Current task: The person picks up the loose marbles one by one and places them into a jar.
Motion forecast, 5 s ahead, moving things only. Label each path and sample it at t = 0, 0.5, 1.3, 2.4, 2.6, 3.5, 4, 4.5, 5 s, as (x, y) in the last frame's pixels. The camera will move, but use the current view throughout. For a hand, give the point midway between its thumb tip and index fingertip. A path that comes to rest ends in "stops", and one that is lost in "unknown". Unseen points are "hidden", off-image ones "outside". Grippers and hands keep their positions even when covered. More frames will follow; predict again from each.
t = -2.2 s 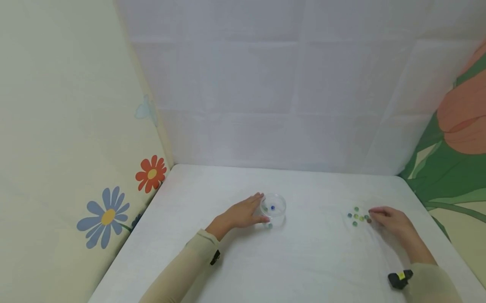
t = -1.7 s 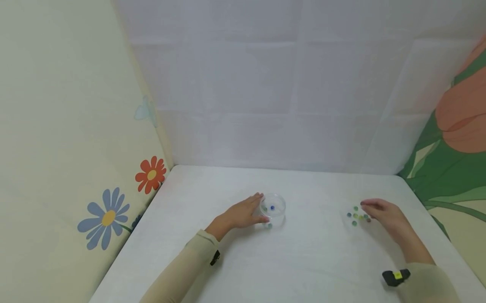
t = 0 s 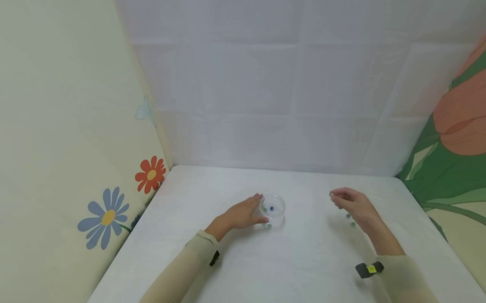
pale clear glass marble: (332, 194) (317, 192) (297, 194) (281, 199) (278, 200) (280, 213) stops
right hand: (323, 194) (308, 193) (289, 195) (272, 200) (271, 200) (285, 201) (306, 206) (328, 209) (347, 213)

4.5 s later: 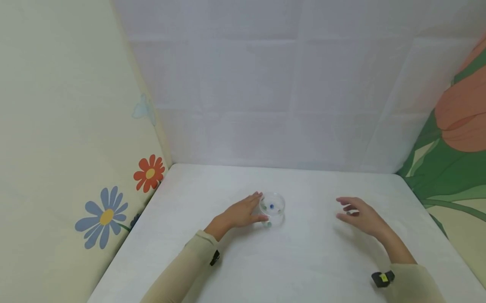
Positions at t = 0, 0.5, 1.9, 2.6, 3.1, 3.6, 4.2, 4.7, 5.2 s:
dark red glass marble: (368, 219) (368, 219) (368, 219) (368, 217) (362, 209) (353, 202) (341, 198) (329, 197) (314, 197)
right hand: (328, 207) (347, 211) (359, 218) (362, 216) (355, 209) (344, 202) (330, 196) (318, 196) (306, 197)

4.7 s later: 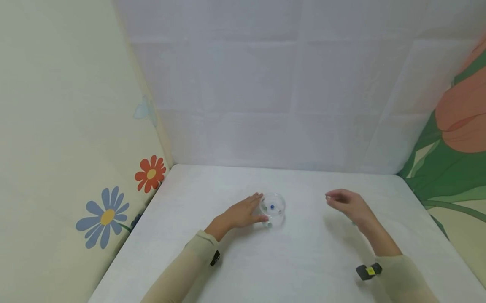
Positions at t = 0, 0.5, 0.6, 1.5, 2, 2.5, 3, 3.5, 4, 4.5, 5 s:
dark red glass marble: (328, 198) (314, 198) (311, 198) (295, 196) (288, 196) (282, 196) (269, 207) stops
right hand: (318, 197) (306, 198) (303, 198) (286, 198) (279, 198) (273, 198) (271, 199) (280, 199) (298, 201) (317, 202) (332, 204)

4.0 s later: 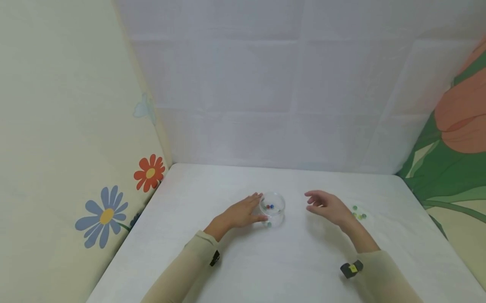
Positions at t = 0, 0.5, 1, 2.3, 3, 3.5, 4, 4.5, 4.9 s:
green glass marble: (364, 215) (364, 215) (364, 215) (364, 215) (364, 215) (364, 216) (365, 215) (364, 211) (355, 207)
right hand: (297, 200) (316, 202) (332, 204) (357, 209) (359, 214) (357, 215) (358, 214) (357, 211) (346, 207)

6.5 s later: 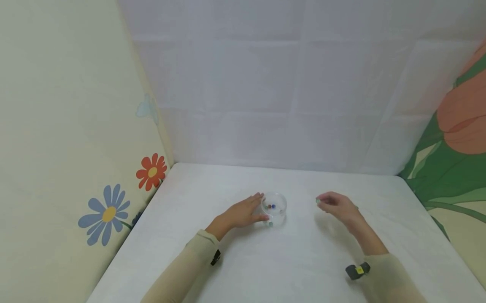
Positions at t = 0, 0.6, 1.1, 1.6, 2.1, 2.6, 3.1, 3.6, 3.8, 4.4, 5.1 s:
green glass marble: (318, 200) (304, 199) (295, 199) (287, 199) (281, 198) (273, 208) stops
right hand: (309, 201) (295, 199) (286, 199) (278, 199) (273, 198) (274, 197) (287, 200) (307, 201) (314, 202) (333, 205) (350, 208)

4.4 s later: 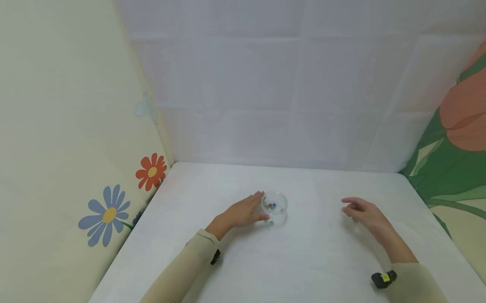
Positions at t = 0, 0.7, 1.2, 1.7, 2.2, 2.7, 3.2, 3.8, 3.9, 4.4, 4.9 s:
yellow-green glass marble: (362, 216) (362, 216) (362, 216) (362, 216) (363, 217) (364, 215) (356, 210) (343, 204) (340, 203) (328, 199) (314, 195)
right hand: (334, 204) (351, 207) (357, 212) (354, 216) (354, 216) (357, 215) (349, 209) (333, 203) (331, 202) (318, 197) (305, 195)

